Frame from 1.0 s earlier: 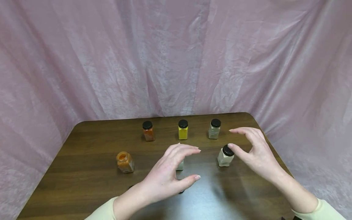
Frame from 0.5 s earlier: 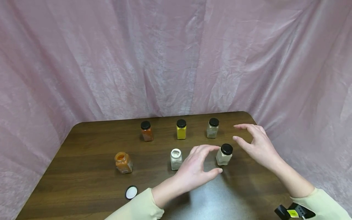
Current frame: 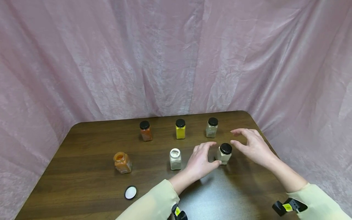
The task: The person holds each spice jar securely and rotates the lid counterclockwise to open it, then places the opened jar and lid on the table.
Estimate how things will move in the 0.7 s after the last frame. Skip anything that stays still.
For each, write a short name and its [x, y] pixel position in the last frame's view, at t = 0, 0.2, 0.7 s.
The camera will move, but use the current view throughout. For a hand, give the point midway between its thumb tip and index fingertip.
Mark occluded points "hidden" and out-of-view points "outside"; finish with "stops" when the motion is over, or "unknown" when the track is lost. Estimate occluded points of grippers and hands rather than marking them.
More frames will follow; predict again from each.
right hand: [229, 137] [227, 140] [226, 145]

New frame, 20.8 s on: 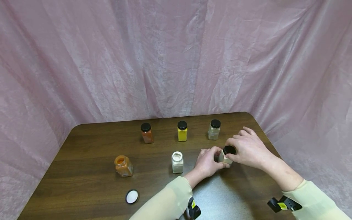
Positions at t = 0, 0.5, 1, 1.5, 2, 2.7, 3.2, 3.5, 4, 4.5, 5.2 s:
black spice jar lid with white liner: [229, 150] [230, 150] [230, 149] [230, 146] [232, 143] [239, 144] [248, 152] [246, 162] [236, 175] [231, 181] [235, 182]
right hand: [225, 152] [226, 151] [226, 151] [226, 148] [228, 143] [234, 144] [244, 150] [243, 161] [233, 174] [229, 179] [233, 182]

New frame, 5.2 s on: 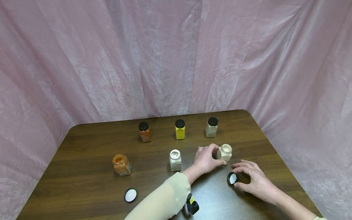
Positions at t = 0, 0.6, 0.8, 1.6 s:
left hand: [221, 156] [220, 156] [221, 156] [223, 147]
right hand: [230, 179] [233, 181] [233, 181] [239, 167]

